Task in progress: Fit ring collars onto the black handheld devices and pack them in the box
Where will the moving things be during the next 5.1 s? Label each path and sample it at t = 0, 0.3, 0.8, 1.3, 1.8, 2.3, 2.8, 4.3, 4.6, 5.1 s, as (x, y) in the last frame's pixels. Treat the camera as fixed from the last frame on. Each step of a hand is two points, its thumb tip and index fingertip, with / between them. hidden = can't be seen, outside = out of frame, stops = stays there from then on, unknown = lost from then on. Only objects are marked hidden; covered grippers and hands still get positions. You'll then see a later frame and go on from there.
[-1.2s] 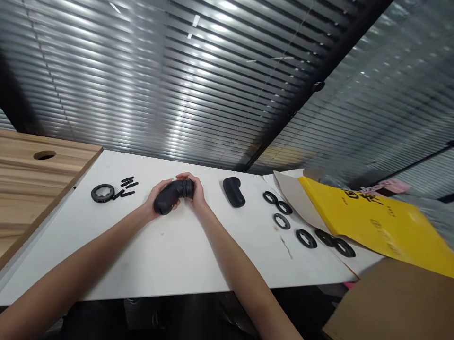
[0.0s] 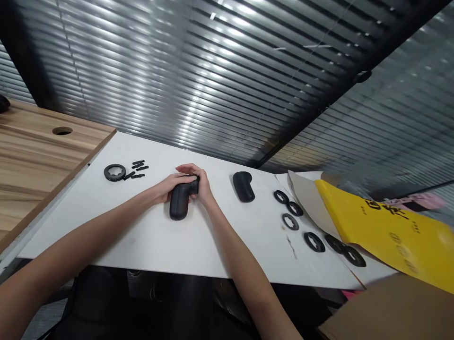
black handheld lint remover: (181, 198) (181, 199) (182, 194) (179, 186) (176, 188) (177, 189) (178, 189) (182, 199) (180, 197) (178, 196)
left hand: (198, 179)/(196, 180) (198, 181)/(195, 179) (195, 174)/(192, 176) (185, 168)/(189, 175) (182, 171)/(186, 179) (184, 173)/(189, 179) (184, 172)/(188, 182) (188, 175)/(197, 178) (188, 175)/(194, 178) (188, 174)/(193, 176)
right hand: (193, 169)/(180, 170) (193, 167)/(180, 166) (193, 162)/(182, 166) (191, 167)/(180, 168) (196, 161)/(179, 166) (190, 174)/(179, 175) (192, 171)/(179, 168) (195, 167)/(191, 174) (191, 169)/(181, 175) (190, 169)/(179, 172)

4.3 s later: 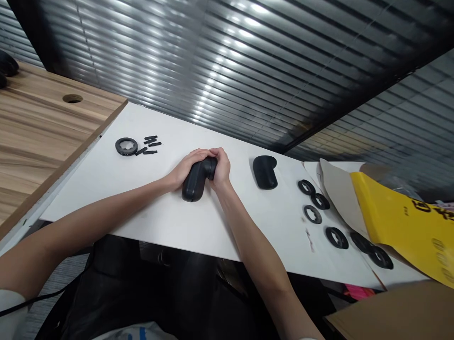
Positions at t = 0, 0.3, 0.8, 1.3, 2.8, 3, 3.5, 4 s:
black handheld lint remover: (196, 179) (195, 177) (193, 177) (191, 176) (192, 167) (192, 168) (192, 169) (197, 173)
left hand: (206, 154)/(216, 158) (206, 154)/(212, 158) (206, 154)/(211, 156) (206, 154)/(211, 156) (200, 146)/(203, 154) (200, 148)/(204, 159) (204, 146)/(208, 156) (207, 149)/(212, 156)
right hand: (214, 146)/(208, 154) (210, 148)/(197, 154) (209, 148)/(195, 150) (211, 148)/(199, 151) (206, 144)/(196, 145) (213, 143)/(202, 135) (213, 140)/(199, 138) (233, 129)/(195, 148)

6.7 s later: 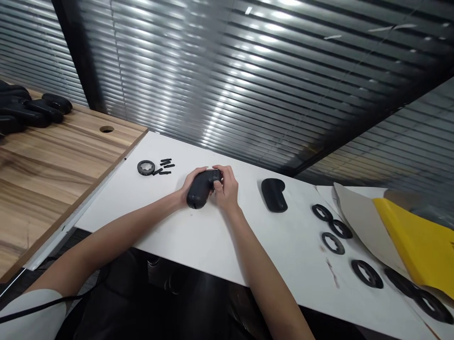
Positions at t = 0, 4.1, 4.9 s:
black handheld lint remover: (201, 187) outside outside
black ring collar: (218, 177) outside hidden
right hand: (215, 179)/(211, 170) outside outside

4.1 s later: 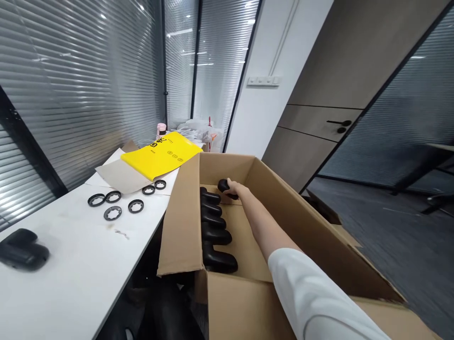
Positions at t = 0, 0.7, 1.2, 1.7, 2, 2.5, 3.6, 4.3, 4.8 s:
black handheld lint remover: (228, 189) (208, 187) (209, 189) (209, 189) hidden hidden hidden hidden hidden
black handheld lint remover: (23, 251) (23, 251) (23, 251) (23, 251) (23, 251) outside outside outside outside
right hand: (220, 195)/(225, 181) (202, 182)/(204, 182) (218, 169)/(210, 166) (163, 179)/(159, 180) (54, 247)/(52, 235) outside outside outside unknown

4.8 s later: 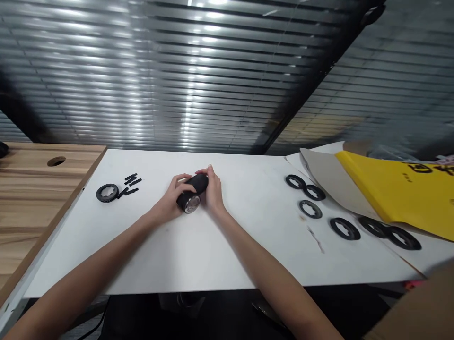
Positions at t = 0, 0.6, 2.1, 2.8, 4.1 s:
black handheld lint remover: (193, 191) (200, 201) (191, 190) (191, 191) (194, 194)
dark translucent lint container cover: (201, 182) (209, 190) (213, 193) (213, 192) (218, 183)
left hand: (193, 205)/(195, 192) (196, 211)/(204, 188) (193, 206)/(191, 179) (194, 206)/(192, 179) (200, 208)/(195, 189)

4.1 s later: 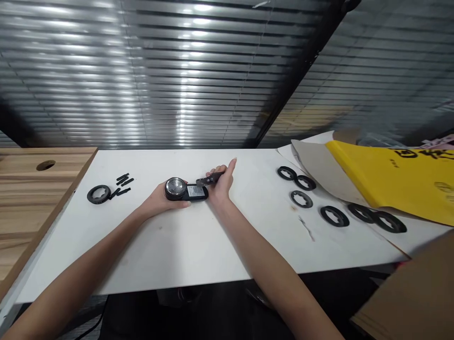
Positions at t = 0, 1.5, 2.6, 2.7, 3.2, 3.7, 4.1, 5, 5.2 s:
black handheld lint remover: (186, 191) (176, 185) (178, 188) (178, 188) (180, 187) (179, 177) (179, 179) (172, 174) (171, 173)
dark translucent lint container cover: (210, 178) (190, 178) (190, 181) (190, 181) (190, 182) (188, 173) (188, 176) (180, 175) (179, 173)
left hand: (191, 203)/(187, 186) (163, 163)/(177, 182) (166, 166)/(179, 180) (164, 166)/(179, 179) (164, 169)/(178, 182) (171, 178)/(172, 172) (171, 181)/(172, 172) (173, 173)/(163, 157) (175, 175)/(161, 155)
right hand: (237, 155)/(223, 176) (180, 175)/(181, 176) (178, 183)/(178, 173) (178, 183)/(177, 174) (196, 165)/(184, 165) (191, 163)/(185, 176) (183, 172)/(188, 177) (165, 177)/(179, 168) (166, 177)/(174, 170)

